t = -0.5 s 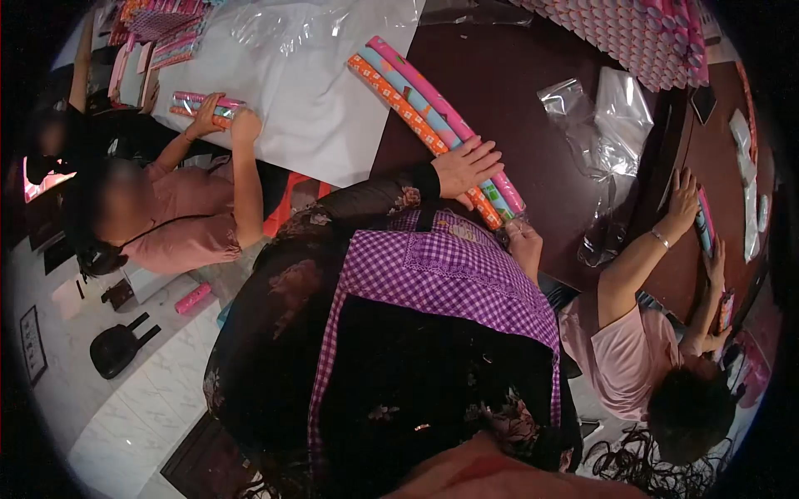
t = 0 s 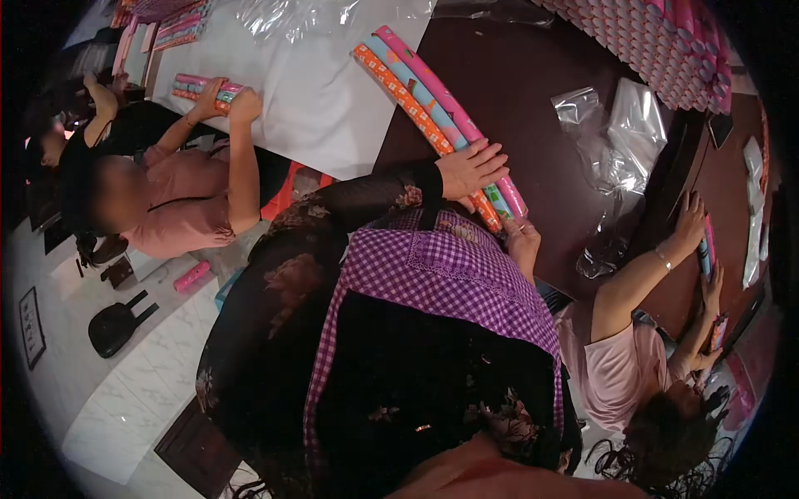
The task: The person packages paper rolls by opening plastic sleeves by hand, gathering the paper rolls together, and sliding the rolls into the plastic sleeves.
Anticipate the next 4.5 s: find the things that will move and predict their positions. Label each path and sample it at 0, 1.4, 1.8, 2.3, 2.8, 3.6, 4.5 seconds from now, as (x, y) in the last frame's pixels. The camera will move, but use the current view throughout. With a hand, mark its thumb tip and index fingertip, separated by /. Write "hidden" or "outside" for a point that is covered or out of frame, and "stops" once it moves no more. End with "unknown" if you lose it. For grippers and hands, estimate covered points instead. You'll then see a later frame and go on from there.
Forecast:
three colorful paper rolls in a clear plastic sleeve: (442, 122) (454, 131) (460, 139) (451, 130) (447, 128) (450, 147) (436, 142)
left hand: (469, 211)/(505, 168) (474, 210)/(507, 169) (477, 211)/(510, 170) (472, 213)/(507, 171) (437, 131)/(422, 108) (343, 56)/(362, 57) (276, 113)/(308, 34)
right hand: (508, 218)/(504, 221) (526, 241)/(522, 233) (534, 253)/(559, 241) (503, 231)/(534, 208) (515, 231)/(522, 229) (542, 260)/(550, 251) (551, 250)/(561, 237)

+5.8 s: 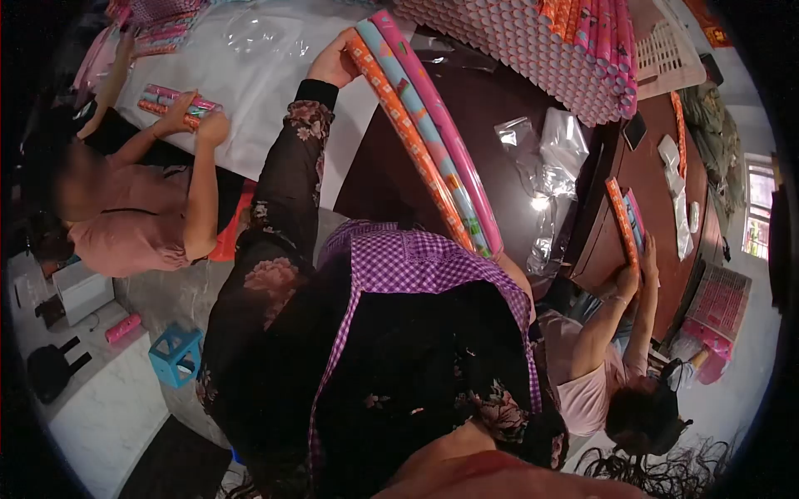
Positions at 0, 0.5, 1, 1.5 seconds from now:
three colorful paper rolls in a clear plastic sleeve: (432, 131) (421, 122) (415, 122) (418, 113)
left hand: (353, 31)/(367, 31) (369, 62)/(418, 56) (367, 61)/(411, 62) (378, 74)/(421, 74)
right hand: (460, 255)/(453, 254) (446, 242)/(440, 249) (445, 229)/(436, 229) (443, 229)/(445, 238)

